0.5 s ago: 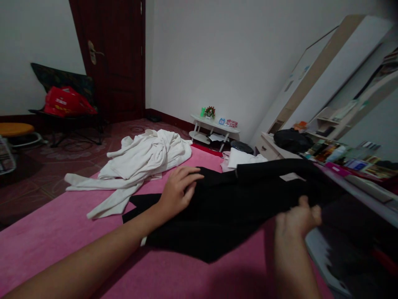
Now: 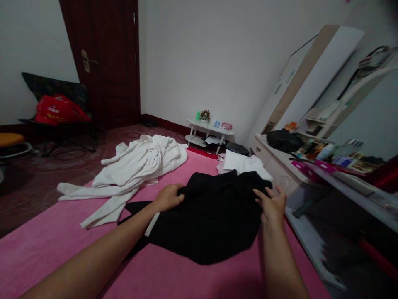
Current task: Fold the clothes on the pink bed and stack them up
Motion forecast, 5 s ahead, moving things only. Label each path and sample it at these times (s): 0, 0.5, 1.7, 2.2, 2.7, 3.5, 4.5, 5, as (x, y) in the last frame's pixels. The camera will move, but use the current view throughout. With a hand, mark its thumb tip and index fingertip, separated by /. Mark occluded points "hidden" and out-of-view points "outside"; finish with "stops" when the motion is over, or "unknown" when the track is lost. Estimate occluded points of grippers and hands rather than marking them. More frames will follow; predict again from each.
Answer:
black long-sleeved top: (208, 214) (185, 226) (186, 227) (184, 224) (189, 194) (186, 193) (185, 222) (194, 223)
left hand: (182, 193)/(185, 190) (120, 141)/(122, 132) (166, 171)/(167, 173) (172, 176)/(170, 181) (172, 136)/(173, 128) (122, 226)/(147, 208) (138, 253)/(154, 248) (129, 237)/(147, 205)
right hand: (256, 187)/(277, 185) (223, 197)/(233, 177) (273, 194)/(289, 188) (240, 197)/(242, 196) unknown

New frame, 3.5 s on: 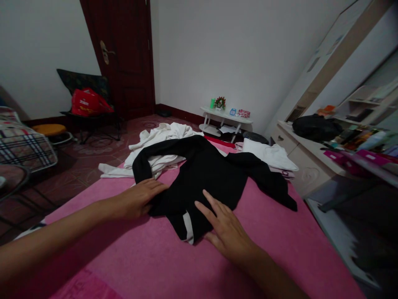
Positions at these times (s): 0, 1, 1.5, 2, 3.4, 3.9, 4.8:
black long-sleeved top: (205, 179) (205, 204) (214, 206) (214, 221) (218, 218) (215, 208) (212, 210)
left hand: (152, 202)/(172, 188) (169, 224)/(182, 221) (159, 211)/(172, 186) (143, 181)/(147, 182) (215, 186)/(215, 175) (214, 182)/(213, 170) (216, 170)/(212, 161)
right hand: (212, 230)/(196, 207) (241, 242)/(230, 228) (287, 254)/(275, 247) (268, 233)/(267, 222) (258, 192)/(257, 185) (238, 166)/(250, 156) (233, 167)/(240, 162)

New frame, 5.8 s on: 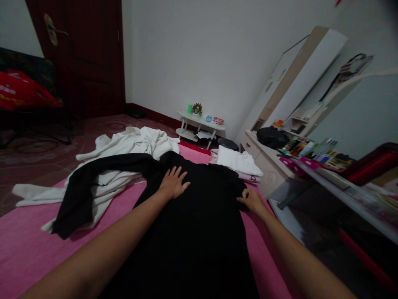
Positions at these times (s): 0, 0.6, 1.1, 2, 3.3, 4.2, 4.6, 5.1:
black long-sleeved top: (193, 228) (190, 226) (192, 222) (183, 235) hidden (184, 244) (205, 235) (209, 230)
right hand: (244, 195)/(246, 196) (226, 184)/(225, 182) (220, 175)/(224, 168) (200, 190)/(203, 181) (221, 184)/(220, 180) (196, 185)/(194, 179) (229, 161)/(228, 156) (222, 175)/(219, 167)

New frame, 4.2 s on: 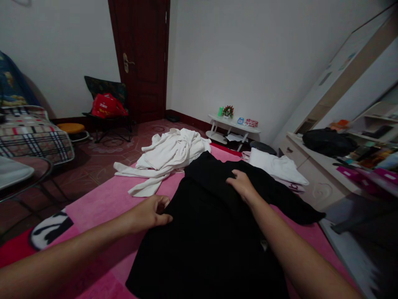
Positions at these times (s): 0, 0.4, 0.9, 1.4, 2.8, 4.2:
black long-sleeved top: (215, 228) (234, 225) (238, 224) (230, 225) (237, 240) (238, 228)
left hand: (176, 220)/(165, 213) (211, 231)/(208, 225) (227, 200)/(230, 192) (226, 201)/(221, 182) (177, 279)/(205, 259) (226, 200)/(222, 183)
right hand: (227, 180)/(225, 174) (263, 161)/(262, 156) (254, 175)/(251, 167) (223, 179)/(223, 172) outside outside

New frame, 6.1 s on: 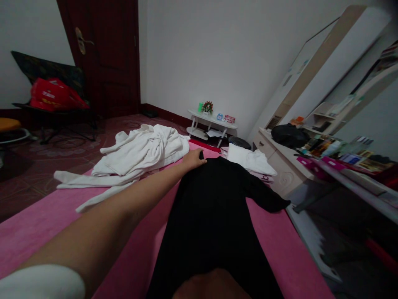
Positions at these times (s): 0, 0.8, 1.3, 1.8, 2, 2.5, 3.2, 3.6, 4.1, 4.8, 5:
black long-sleeved top: (211, 220) (213, 220) (208, 227) (212, 229) (213, 229) (207, 232) (205, 229) (200, 229) (198, 223) stops
left hand: (206, 162)/(203, 151) (200, 166)/(203, 159) (206, 191)/(204, 179) (210, 210)/(208, 191) (208, 210)/(212, 194) (201, 198)/(212, 188) (211, 173)/(209, 171) (209, 154)/(208, 154) (178, 166)/(178, 169) (182, 182)/(182, 178) (185, 166)/(179, 169)

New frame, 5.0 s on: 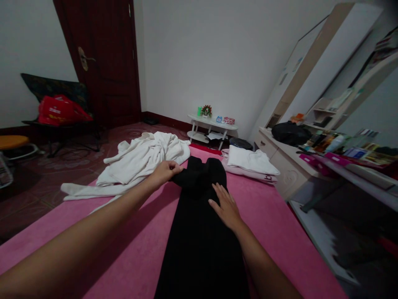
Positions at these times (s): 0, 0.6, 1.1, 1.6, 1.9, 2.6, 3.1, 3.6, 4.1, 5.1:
black long-sleeved top: (201, 228) (201, 231) (200, 231) (201, 232) (200, 232) (203, 228) (203, 214) (203, 211) (201, 217) (199, 225)
left hand: (186, 171)/(181, 175) (164, 184)/(169, 183) (181, 185)/(181, 182) (173, 180)/(179, 171) (192, 194)/(201, 191) (125, 139)/(128, 135) (186, 175)/(190, 164) (190, 170)/(192, 160) (201, 183)/(204, 176) (173, 182)/(168, 184)

